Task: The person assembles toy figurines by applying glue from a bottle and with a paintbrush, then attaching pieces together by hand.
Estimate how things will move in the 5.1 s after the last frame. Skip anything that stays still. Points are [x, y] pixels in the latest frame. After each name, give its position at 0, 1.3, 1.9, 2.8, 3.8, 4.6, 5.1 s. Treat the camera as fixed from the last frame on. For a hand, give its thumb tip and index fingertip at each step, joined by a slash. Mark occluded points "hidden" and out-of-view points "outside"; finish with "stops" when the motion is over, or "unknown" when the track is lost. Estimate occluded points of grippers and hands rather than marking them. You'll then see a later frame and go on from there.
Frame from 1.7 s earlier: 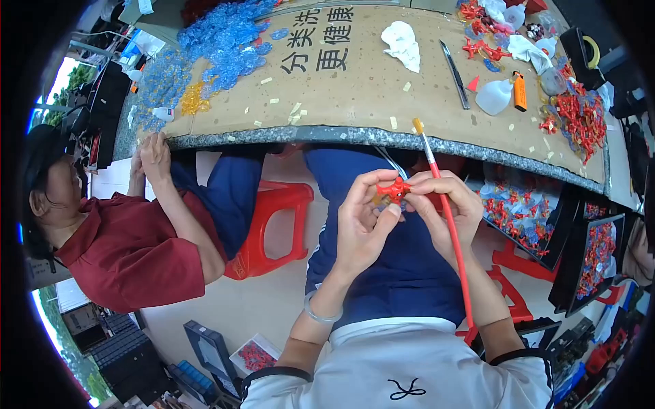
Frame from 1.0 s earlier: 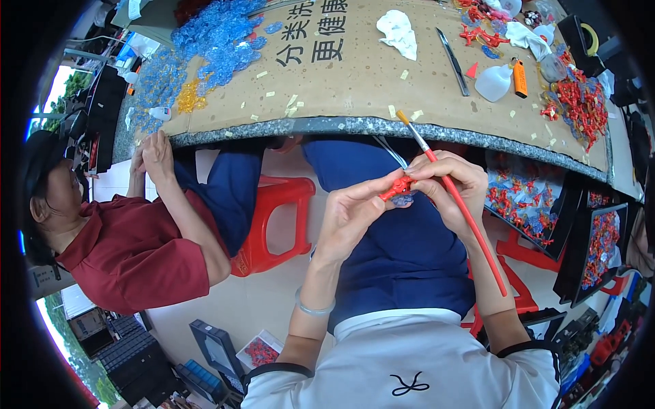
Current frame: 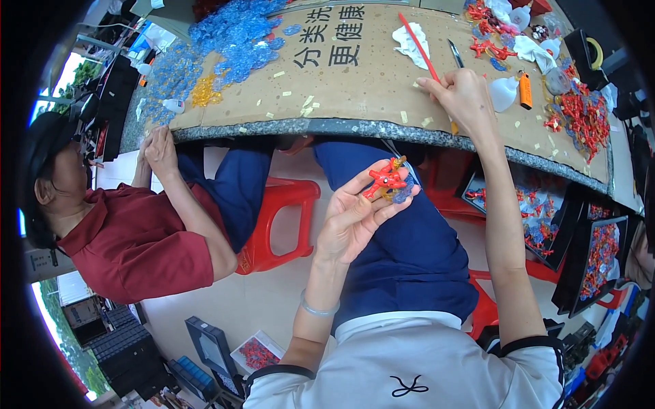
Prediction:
red figurine on yellow and blue base: [390, 182] [410, 152] hidden hidden [414, 172] [424, 111] [383, 12]
red-handled paintbrush: [432, 70] [419, 62] stops
white plastic glue bottle: [504, 93] [457, 204] [449, 204] [448, 206] [502, 100] stops
left hand: [371, 198]/[386, 160] [402, 169]/[399, 133] unknown
right hand: [424, 83]/[446, 98] [437, 217]/[459, 185] [435, 212]/[456, 182] [439, 211]/[454, 183] [494, 101]/[506, 89] [429, 120]/[425, 103] [385, 12]/[380, 7]

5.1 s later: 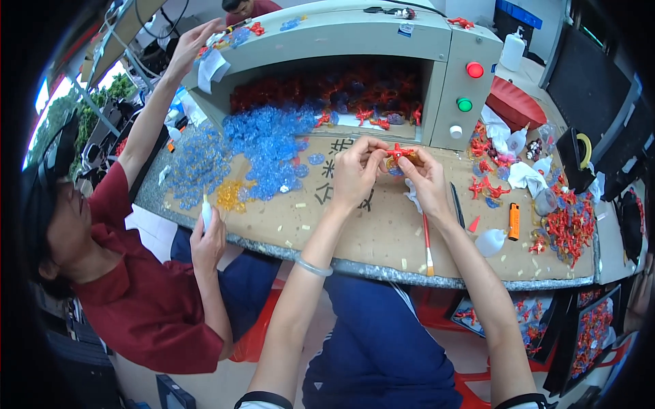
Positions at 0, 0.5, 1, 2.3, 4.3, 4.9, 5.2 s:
red figurine on yellow and blue base: [398, 157] [385, 185] [379, 207] stops
left hand: [383, 153]/[385, 147] [372, 187]/[370, 184] [367, 212]/[365, 214] stops
right hand: [400, 159]/[395, 152] [388, 184]/[385, 182] [379, 208]/[378, 205] stops

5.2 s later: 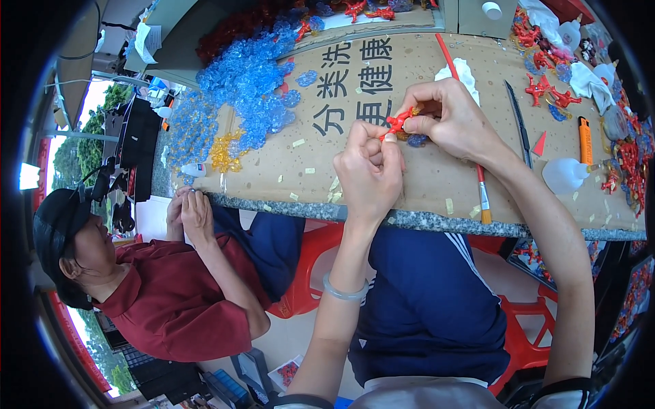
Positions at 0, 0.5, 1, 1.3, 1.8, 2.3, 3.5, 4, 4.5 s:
red figurine on yellow and blue base: [402, 125] [401, 124] [401, 126] [404, 123] [413, 125] [412, 120] [408, 123] [421, 120] [407, 125]
left hand: [389, 135]/[387, 138] [388, 134]/[388, 138] [388, 135]/[388, 139] [393, 134]/[390, 140] [398, 135]/[393, 136] [398, 132]/[391, 134] [398, 132]/[391, 134] [401, 132]/[397, 133] [391, 136]/[390, 141]
right hand: [407, 126]/[404, 123] [407, 125]/[403, 122] [408, 127]/[406, 125] [410, 124]/[409, 123] [423, 121]/[418, 117] [422, 116]/[418, 114] unknown

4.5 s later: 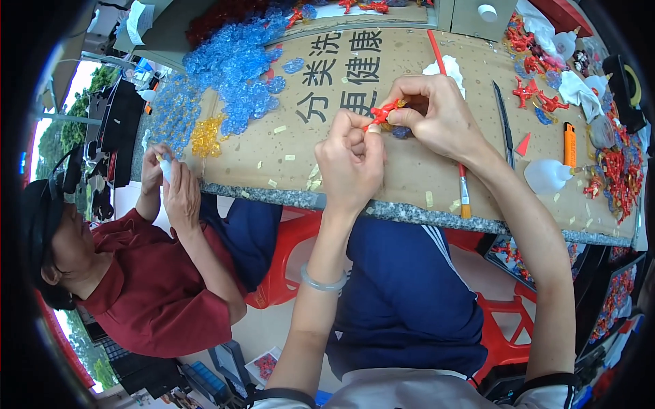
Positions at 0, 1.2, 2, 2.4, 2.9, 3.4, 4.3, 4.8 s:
red figurine on yellow and blue base: [388, 117] [386, 118] [384, 118] [384, 115] [384, 116] [385, 119] [418, 325] [446, 318]
left hand: [371, 127]/[370, 132] [370, 127]/[369, 132] [371, 127]/[368, 131] [370, 127]/[367, 131] [370, 127]/[367, 131] [369, 129]/[369, 135] [403, 325]/[395, 325] [430, 314]/[433, 305]
right hand: [395, 117]/[394, 112] [395, 118]/[391, 114] [395, 119]/[391, 115] [393, 117]/[391, 113] [390, 116]/[391, 115] [387, 119]/[391, 118] [421, 328]/[420, 322] [454, 315]/[444, 312]

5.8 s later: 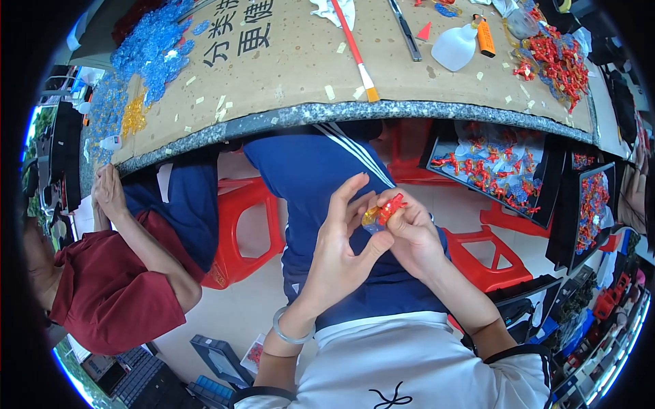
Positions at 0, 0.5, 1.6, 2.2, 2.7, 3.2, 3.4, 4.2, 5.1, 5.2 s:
red figurine on yellow and blue base: [383, 213] [380, 210] [362, 195] [366, 209] [375, 191] [373, 186] [371, 186] [374, 189] [356, 191] [348, 189]
left hand: [393, 230]/[364, 177] [377, 215]/[374, 192] [374, 216]/[336, 180] [373, 215]/[370, 207] [372, 206]/[381, 185] [381, 211]/[377, 183] [382, 214]/[371, 183] [383, 214]/[377, 182] [374, 220]/[353, 189] [367, 216]/[348, 184]
right hand: [395, 207]/[380, 199] [377, 219]/[380, 192] [388, 206]/[394, 200] [400, 199]/[396, 203] [401, 187]/[403, 177] [399, 198]/[405, 188] [390, 199]/[395, 187] [392, 199]/[399, 192] [379, 196]/[381, 189] [377, 193]/[379, 185]

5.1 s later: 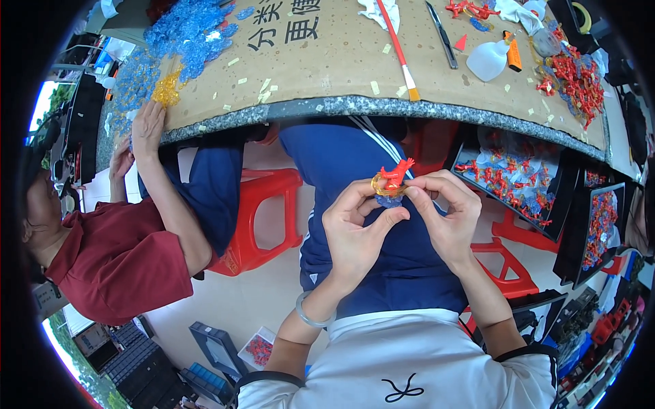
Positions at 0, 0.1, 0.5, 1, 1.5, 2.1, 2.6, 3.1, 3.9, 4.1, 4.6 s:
red figurine on yellow and blue base: [391, 183] [384, 180] [349, 174] [361, 175] [374, 177] [374, 175] [377, 174] [381, 175] [381, 174] [364, 167] [344, 166]
red-handled paintbrush: [394, 37] [394, 37] [384, 26] [478, 169] [530, 212] [534, 219] [535, 224] [538, 217] [520, 150] [429, 79] [352, 34]
left hand: [405, 212]/[389, 181] [399, 207]/[384, 176] [359, 195]/[353, 168] [378, 198]/[364, 176] [389, 200]/[378, 175] [385, 199]/[375, 170] [391, 199]/[376, 175] [386, 197]/[384, 176] [364, 190]/[386, 179] [364, 187]/[368, 163] [355, 192]/[345, 157]
right hand: [411, 190]/[413, 183] [410, 186]/[413, 179] [404, 46]/[410, 34] [426, 167]/[441, 153] [438, 195]/[443, 191] [434, 202]/[441, 197] [438, 202]/[446, 197] [435, 201]/[442, 195] [446, 186]/[447, 177] [428, 104]/[425, 84] [395, 113]/[400, 103]

